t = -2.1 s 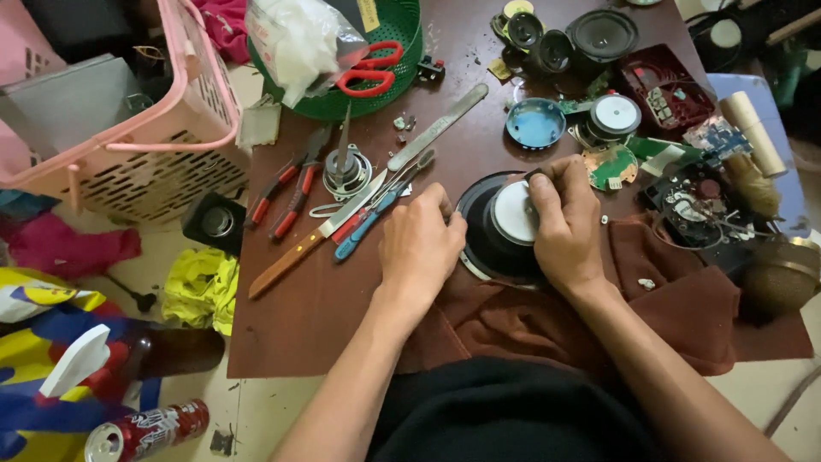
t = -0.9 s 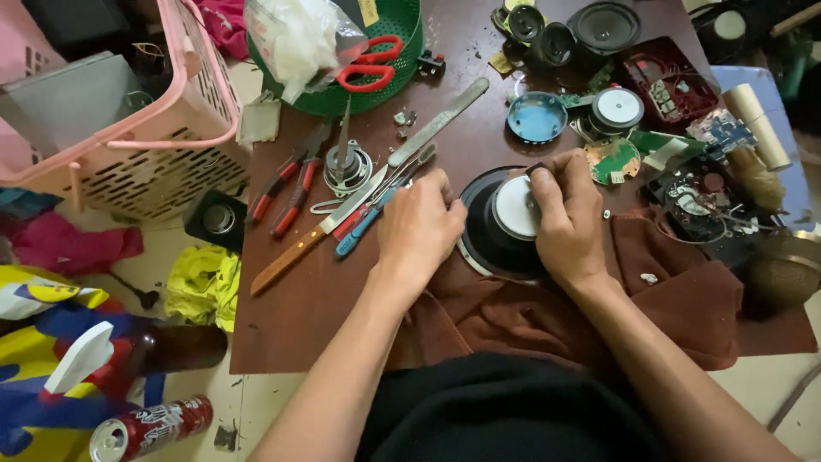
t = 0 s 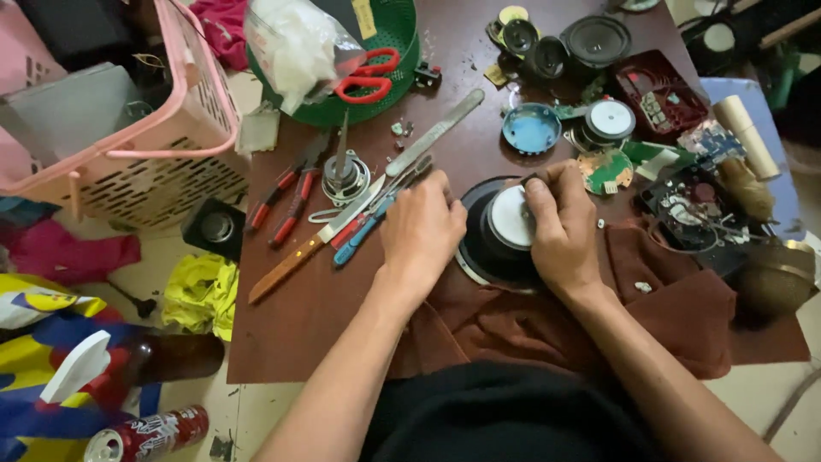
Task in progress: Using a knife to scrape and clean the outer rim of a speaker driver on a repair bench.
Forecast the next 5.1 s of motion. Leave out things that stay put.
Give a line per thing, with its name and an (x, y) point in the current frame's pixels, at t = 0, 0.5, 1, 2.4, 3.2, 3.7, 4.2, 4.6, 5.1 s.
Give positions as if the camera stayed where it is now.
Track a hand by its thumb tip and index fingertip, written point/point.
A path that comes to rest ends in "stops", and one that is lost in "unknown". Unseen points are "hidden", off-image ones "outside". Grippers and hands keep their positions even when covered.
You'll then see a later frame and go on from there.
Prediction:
small black screwdriver: hidden hidden hidden (441, 247) (445, 235) (435, 231) (440, 236) (445, 231) (440, 248)
left hand: (459, 207)/(450, 210) (454, 208)/(446, 208) (466, 191)/(457, 190) (458, 237)/(450, 239) (460, 226)/(446, 233) (456, 227)/(440, 232) (458, 229)/(444, 235) (456, 223)/(445, 230) (458, 241)/(444, 246)
right hand: (537, 180)/(538, 186) (537, 180)/(538, 187) (536, 176)/(536, 182) (543, 183)/(543, 188) (536, 178)/(538, 182) (554, 176)/(555, 181) stops

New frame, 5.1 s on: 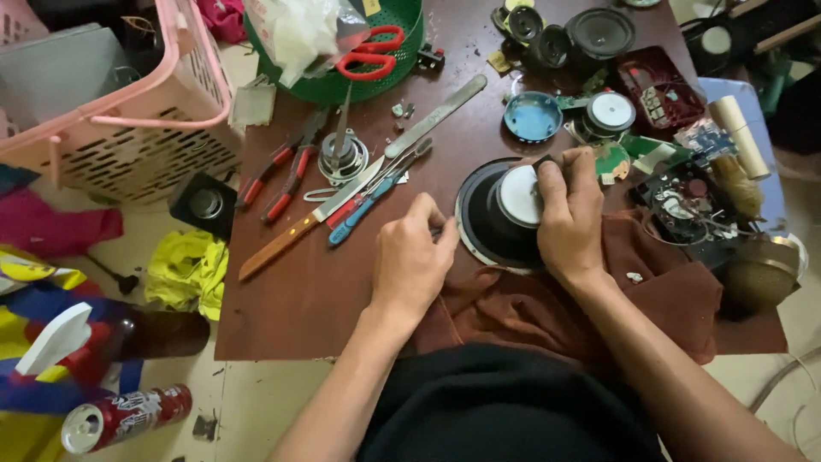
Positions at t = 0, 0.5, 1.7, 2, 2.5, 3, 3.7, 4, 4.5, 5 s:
small black screwdriver: (437, 231) (434, 224) (391, 224) (394, 223) (402, 224) stops
pointed metal tweezers: (343, 123) (343, 123) (343, 123) (343, 123) (345, 124) (311, 140) (345, 149) hidden hidden hidden
left hand: (457, 224)/(442, 229) (453, 220)/(438, 226) (407, 225)/(392, 228) (400, 211)/(385, 204) (349, 146)/(343, 136) (306, 158)/(293, 134) (354, 185)/(352, 170) (392, 158)/(386, 153) (391, 163)/(388, 161) (401, 168)/(399, 151)

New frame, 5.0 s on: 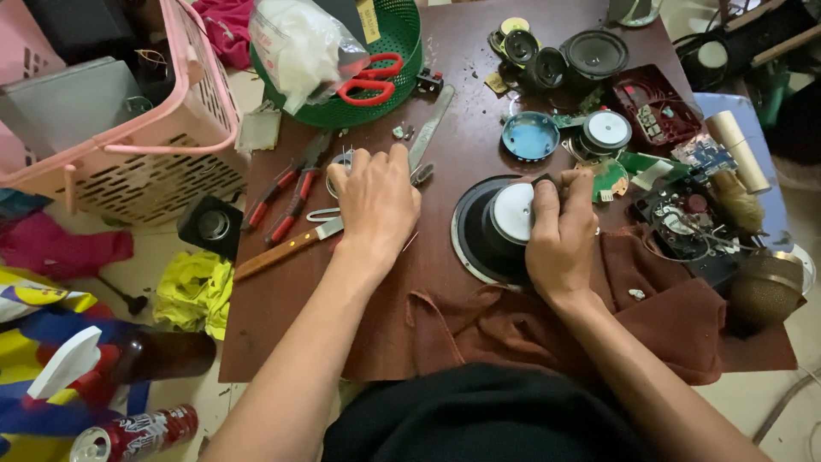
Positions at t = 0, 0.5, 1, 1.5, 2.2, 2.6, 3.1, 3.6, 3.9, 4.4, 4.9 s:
thin silver tweezers: hidden hidden hidden (431, 230) (446, 269) (441, 250) (437, 246) (440, 247) (435, 243) (452, 260) (452, 258)
left hand: (401, 189)/(399, 172) (403, 192)/(398, 188) (401, 175)/(394, 171) (416, 212)/(443, 200) (457, 260)/(458, 255) (452, 243)/(445, 244) (451, 242)/(445, 244) (448, 245)/(443, 246) (447, 239)/(443, 241) (456, 253)/(452, 257) (458, 252)/(456, 256)

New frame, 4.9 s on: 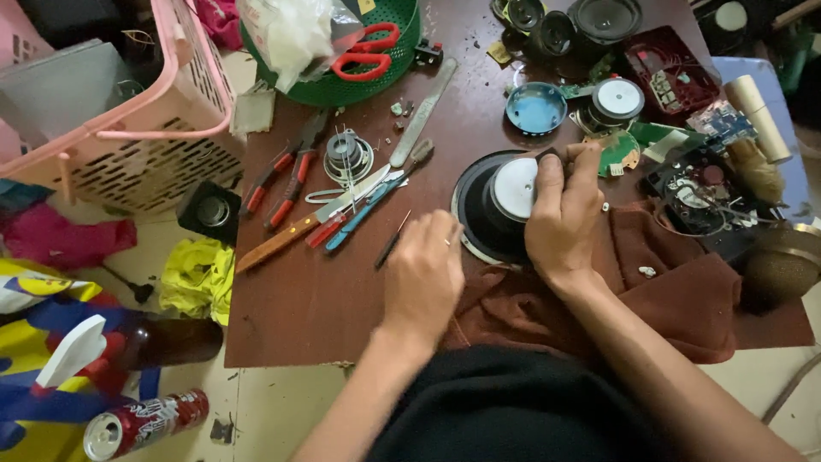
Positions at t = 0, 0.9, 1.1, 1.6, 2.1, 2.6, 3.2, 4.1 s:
thin silver tweezers: (450, 239) (432, 217) (431, 212) (432, 217) (431, 212) stops
left hand: (460, 233)/(458, 237) (446, 215)/(442, 217) (443, 211)/(441, 214) (447, 216)/(443, 218) (445, 211)/(441, 213) stops

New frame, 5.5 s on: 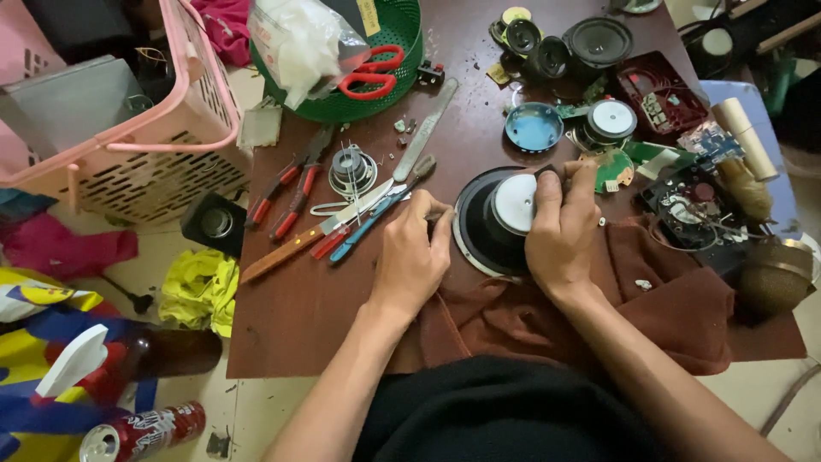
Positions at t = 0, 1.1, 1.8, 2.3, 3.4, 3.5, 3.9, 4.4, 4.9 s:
thin silver tweezers: (436, 216) (436, 218) (438, 217) (436, 218) (397, 215) (411, 221) (411, 232) stops
left hand: (449, 215)/(445, 216) (450, 216)/(445, 219) (452, 217)/(451, 217) (452, 215)/(450, 216) (401, 201)/(386, 183) (400, 209)/(390, 190) (396, 252)/(388, 284) (363, 232)/(371, 249) (318, 233)/(315, 217)

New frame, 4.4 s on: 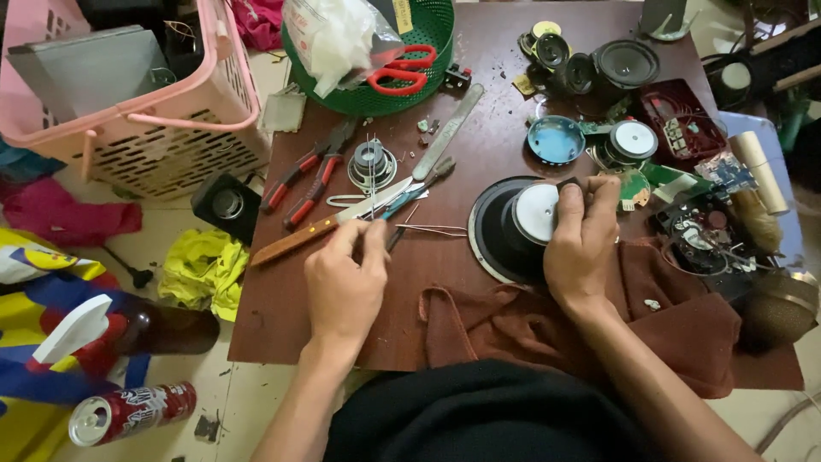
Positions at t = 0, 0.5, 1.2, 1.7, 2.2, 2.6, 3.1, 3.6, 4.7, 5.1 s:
wooden-handled knife: (335, 219) (339, 218) (347, 250) (452, 240) (442, 275) (432, 272) (446, 280) (454, 284) (461, 261) (440, 244)
left hand: (384, 225)/(390, 243) (335, 222)/(334, 206) (350, 254)/(341, 237) (448, 274)/(456, 225) (462, 263)/(466, 242) (450, 251)/(446, 242) (458, 263)/(468, 236) (462, 270)/(471, 243) (465, 245)/(471, 221) (453, 240)/(468, 220)

